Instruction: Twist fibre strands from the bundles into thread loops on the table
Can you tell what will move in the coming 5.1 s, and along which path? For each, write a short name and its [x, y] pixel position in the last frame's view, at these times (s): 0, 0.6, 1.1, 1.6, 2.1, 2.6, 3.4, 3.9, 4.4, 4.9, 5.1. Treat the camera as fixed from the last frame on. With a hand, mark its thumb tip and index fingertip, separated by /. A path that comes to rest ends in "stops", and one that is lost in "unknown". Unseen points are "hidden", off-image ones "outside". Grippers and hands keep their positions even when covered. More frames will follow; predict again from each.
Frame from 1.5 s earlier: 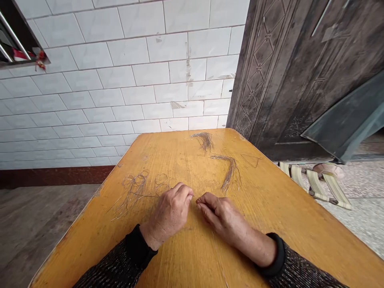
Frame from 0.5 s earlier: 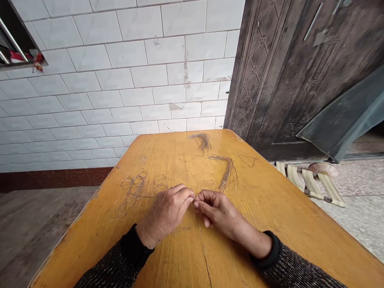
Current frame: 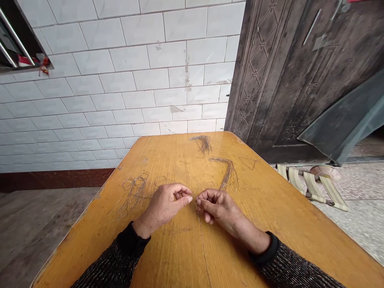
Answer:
thin wire-like fibre strand: [199, 213] [197, 214] [203, 205] [204, 204] [211, 204] [214, 211] [219, 213] [220, 211] [217, 204] [205, 201] [204, 201]
left hand: [188, 196]/[190, 197] [189, 202]/[195, 205] [198, 206]/[197, 212] [204, 223]/[208, 223] [206, 223]/[211, 226] [210, 235]/[216, 237] [216, 256]/[214, 268] [222, 257]/[212, 270] [220, 255]/[213, 267] [209, 231]/[209, 244] [210, 229]/[206, 243]
right hand: [195, 199]/[200, 208] [195, 209]/[200, 211] [203, 189]/[209, 193] [204, 189]/[209, 196] [206, 184]/[213, 195] [208, 184]/[216, 193] [213, 180]/[221, 189] [215, 176]/[223, 186] [217, 174]/[223, 184] [202, 186]/[203, 200] [200, 190]/[202, 206]

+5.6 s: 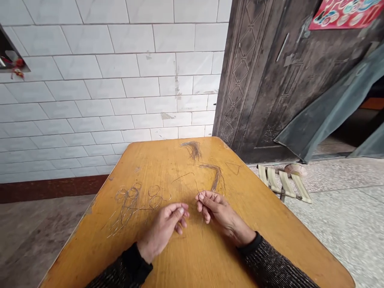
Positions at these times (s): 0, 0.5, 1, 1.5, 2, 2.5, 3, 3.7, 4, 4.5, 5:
thin wire-like fibre strand: [200, 200] [185, 212] [183, 210] [187, 206] [193, 200] [216, 184] [219, 184] hidden hidden hidden hidden
thin wire-like fibre strand: hidden hidden hidden hidden hidden hidden hidden [166, 196] [170, 196] [178, 201] [183, 215]
left hand: [187, 210]/[190, 210] [179, 182]/[181, 184] [176, 179]/[179, 187] [155, 177]/[159, 181] [159, 178]/[161, 175] [164, 183]/[167, 181] [159, 182]/[163, 181] [164, 197]/[164, 197] [163, 192]/[163, 194] [176, 193]/[174, 195] [184, 199]/[182, 202]
right hand: [200, 195]/[198, 202] [187, 223]/[186, 227] [186, 227]/[187, 232] [190, 217]/[188, 223] [195, 205]/[193, 210] [217, 184]/[217, 185] [218, 185]/[221, 193] [210, 190]/[206, 192] [206, 195]/[202, 196] [185, 202]/[183, 206] [192, 195]/[194, 202]

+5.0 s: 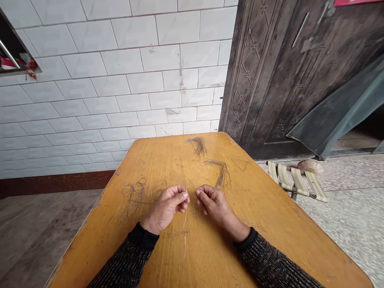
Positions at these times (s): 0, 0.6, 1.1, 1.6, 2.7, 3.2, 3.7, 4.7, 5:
thin wire-like fibre strand: [187, 210] [193, 190] [193, 197] [195, 193] [220, 218] stops
left hand: [188, 193]/[185, 196] [194, 201]/[197, 203] [191, 194]/[190, 197] [186, 194]/[187, 196] [190, 203]/[195, 201] [189, 206]/[192, 211] [188, 204]/[187, 209] [187, 203]/[190, 209] [185, 203]/[187, 209]
right hand: [195, 190]/[198, 198] [198, 192]/[198, 191] [199, 193]/[197, 188] [204, 191]/[204, 196] [202, 200]/[197, 205] [204, 207]/[199, 215] [202, 205]/[201, 213] stops

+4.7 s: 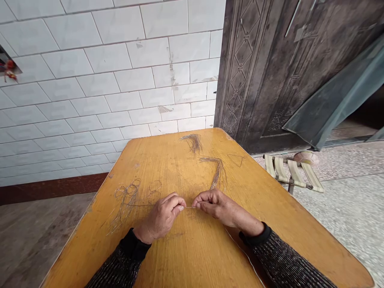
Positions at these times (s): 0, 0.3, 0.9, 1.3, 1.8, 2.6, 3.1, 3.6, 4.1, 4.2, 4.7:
thin wire-like fibre strand: [217, 219] [217, 219] [201, 208] [194, 195] [192, 195] [190, 198] [187, 202] [189, 204] [187, 205] [187, 205] [186, 202]
left hand: [181, 204]/[184, 211] [179, 204]/[181, 210] [178, 200]/[181, 200] [177, 197]/[178, 190] [178, 200]/[187, 194] [181, 195]/[187, 192] [180, 195]/[185, 196] [186, 197]/[187, 196] [183, 197]/[186, 191] [183, 197]/[185, 189] [180, 198]/[181, 184]
right hand: [199, 206]/[195, 212] [197, 205]/[195, 212] [192, 200]/[190, 196] [191, 195]/[196, 208] [192, 195]/[198, 211] [190, 198]/[192, 209] [187, 211]/[191, 225] [185, 209]/[188, 222] [185, 211]/[186, 224] [185, 212]/[186, 225] [184, 203]/[185, 212]

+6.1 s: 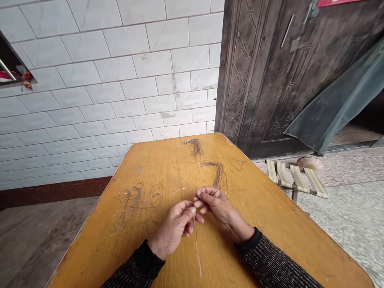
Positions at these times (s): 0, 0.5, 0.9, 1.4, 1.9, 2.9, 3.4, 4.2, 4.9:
thin wire-like fibre strand: [195, 210] [198, 212] [200, 211] [201, 212] [202, 211] [211, 197] [204, 205] [202, 210] [204, 212]
left hand: [195, 207]/[198, 209] [199, 215]/[199, 231] [201, 219]/[204, 233] [201, 221]/[207, 230] [203, 223]/[206, 230] [168, 189]/[179, 204] [185, 184]/[183, 182] [175, 183]/[173, 187] [178, 191]/[184, 188]
right hand: [195, 190]/[196, 199] [195, 194]/[199, 204] [197, 193]/[201, 201] [198, 192]/[202, 198] [202, 187]/[206, 193] [210, 179]/[214, 186] [201, 188]/[203, 193] [198, 191]/[202, 200] [199, 191]/[204, 200]

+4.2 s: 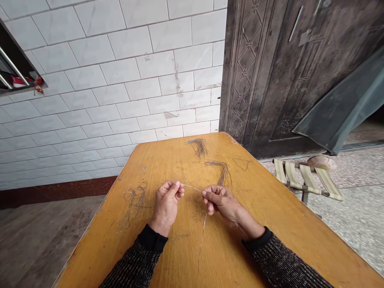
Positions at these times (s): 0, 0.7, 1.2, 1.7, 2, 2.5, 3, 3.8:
thin wire-like fibre strand: [206, 210] [208, 212] [211, 219] [202, 209] [203, 204] [219, 178] [223, 172] [229, 174]
left hand: [179, 183]/[177, 186] [182, 191]/[188, 187] [179, 191]/[185, 190] [173, 188]/[179, 184] [171, 186]/[175, 182] [184, 194]/[188, 196] [187, 198]/[192, 200] [185, 198]/[191, 199]
right hand: [202, 191]/[206, 200] [203, 191]/[208, 200] [202, 196]/[206, 202] [199, 199]/[197, 198] [199, 197]/[200, 202] [216, 173]/[216, 175] [226, 168]/[225, 169] [228, 169]/[227, 168]

